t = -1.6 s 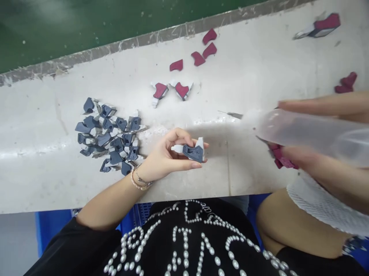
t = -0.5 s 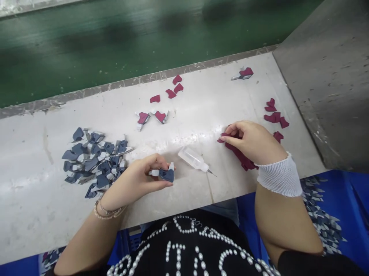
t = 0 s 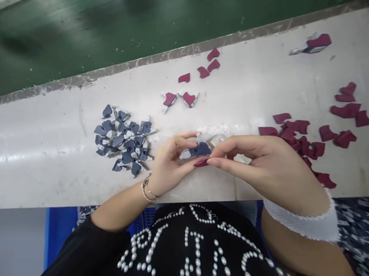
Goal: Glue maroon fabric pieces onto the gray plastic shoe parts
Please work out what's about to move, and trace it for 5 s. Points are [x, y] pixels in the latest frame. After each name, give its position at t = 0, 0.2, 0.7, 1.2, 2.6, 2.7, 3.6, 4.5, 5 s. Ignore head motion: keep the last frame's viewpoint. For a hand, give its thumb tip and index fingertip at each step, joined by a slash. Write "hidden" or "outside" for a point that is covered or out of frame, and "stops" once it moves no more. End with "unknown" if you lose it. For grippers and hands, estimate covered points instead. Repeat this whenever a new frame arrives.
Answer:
clear glue bottle with needle tip: [222, 143] [222, 143] [222, 143] [222, 143] [222, 143] [222, 143] [222, 143] [222, 143] [223, 154]
gray plastic shoe part: [197, 150] [197, 149] [201, 152] [202, 153] [200, 151] [201, 148] [205, 158] [198, 155] [192, 119]
maroon fabric piece: [201, 163] [202, 156] [205, 154] [205, 156] [201, 153] [202, 151] hidden [200, 159] [192, 118]
left hand: [206, 163]/[196, 148] [203, 161]/[197, 146] [205, 165]/[202, 150] [206, 169]/[204, 151] [201, 162]/[200, 149] [200, 160]/[199, 145] [204, 168]/[206, 159] [205, 171]/[200, 161] [148, 125]/[146, 122]
right hand: [208, 158]/[210, 165] [206, 148]/[209, 155] [206, 147]/[215, 157] [207, 147]/[216, 153] [206, 153]/[204, 148] [208, 152]/[204, 146] [209, 161]/[203, 158] [198, 159]/[197, 157] [245, 144]/[208, 147]

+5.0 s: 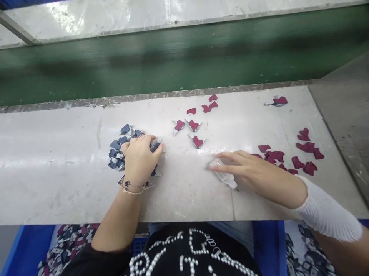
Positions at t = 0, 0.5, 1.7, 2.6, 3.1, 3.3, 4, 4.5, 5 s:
clear glue bottle with needle tip: [223, 172] [246, 158] [262, 172] [242, 169] [241, 171] [243, 170] [239, 173] [244, 175] [245, 177]
gray plastic shoe part: [155, 144] [162, 145] [204, 169] stops
left hand: [160, 143]/[158, 141] [166, 145]/[165, 144] [211, 182]/[204, 165] stops
right hand: [239, 166]/[210, 166] [245, 163]/[235, 150] [244, 187]/[238, 163] [208, 168]/[226, 166] [206, 167]/[223, 165] [208, 167]/[224, 164] [205, 172]/[223, 167] [208, 174]/[223, 169] [210, 175]/[223, 172]

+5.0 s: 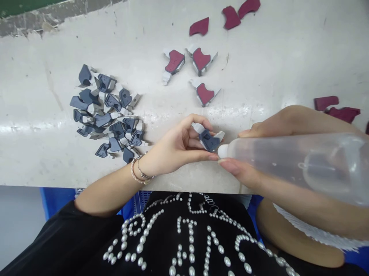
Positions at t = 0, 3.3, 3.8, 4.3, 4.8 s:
clear glue bottle with needle tip: [300, 163] hidden [239, 119] stops
gray plastic shoe part: [209, 140] [207, 145] [194, 145] [199, 145] [204, 150]
maroon fabric piece: hidden hidden outside [340, 96] [299, 107]
left hand: [218, 158]/[211, 132] [218, 167]/[205, 138] [216, 157]/[190, 137] [214, 154]/[194, 138] [218, 166]/[203, 144]

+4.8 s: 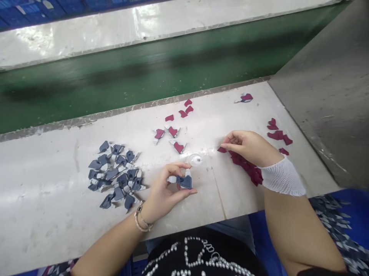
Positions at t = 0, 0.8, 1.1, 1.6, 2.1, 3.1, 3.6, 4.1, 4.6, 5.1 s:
gray plastic shoe part: [183, 181] [192, 181] [192, 180] [190, 179] [190, 179] [191, 184] [190, 182] [191, 185] [189, 191] [190, 192]
maroon fabric piece: [223, 150] [200, 185] [193, 186] [190, 180] [190, 181] [190, 185] [188, 184] [190, 190] hidden hidden
left hand: [194, 191]/[181, 177] [196, 191]/[191, 179] [194, 187]/[192, 179] [196, 190]/[192, 178] [197, 190]/[193, 179] [198, 196]/[195, 184] [196, 195]/[191, 181] [199, 197]/[197, 180] [197, 196]/[199, 192] [202, 204]/[195, 199]
right hand: [220, 144]/[223, 145] [208, 187]/[204, 185] [200, 188]/[204, 186] [196, 179]/[202, 182] [196, 178]/[203, 183] [195, 176]/[195, 182] [197, 187]/[196, 181] [198, 187]/[210, 196] [197, 196]/[200, 196] [196, 195]/[201, 196]

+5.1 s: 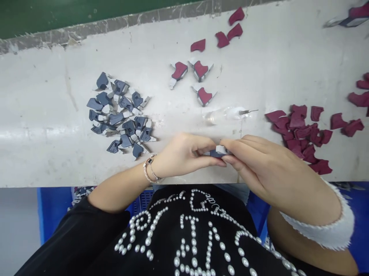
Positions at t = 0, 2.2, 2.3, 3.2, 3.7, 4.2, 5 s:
clear glue bottle with needle tip: [224, 116] [224, 116] [224, 116] [368, 112] [344, 122] outside hidden
gray plastic shoe part: [217, 152] [178, 69] stops
gray plastic shoe part: hidden hidden hidden [206, 133] [206, 127] [207, 139] [217, 143]
left hand: [227, 167]/[216, 161] [138, 117]/[146, 119] [140, 116]/[143, 114] [227, 156]/[217, 128] [220, 135]/[213, 126] [224, 164]/[209, 139] [230, 160]/[219, 140]
right hand: [224, 157]/[225, 159] outside/[284, 155] [309, 159]/[267, 130] [312, 123]/[335, 83] [324, 133]/[286, 118] [341, 148]/[306, 118] unknown

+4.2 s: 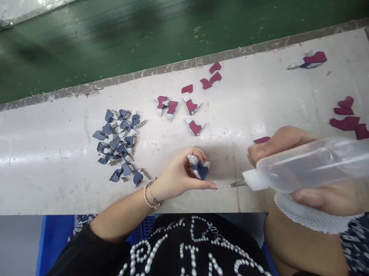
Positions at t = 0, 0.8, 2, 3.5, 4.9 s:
clear glue bottle with needle tip: [311, 165] hidden [241, 171] [258, 191] [248, 181]
gray plastic shoe part: [199, 168] [209, 171] [208, 173] [210, 173] [211, 176]
left hand: [216, 193]/[202, 167] [221, 190]/[211, 168] [220, 187]/[210, 171] [217, 187]/[211, 170] [214, 188]/[211, 173]

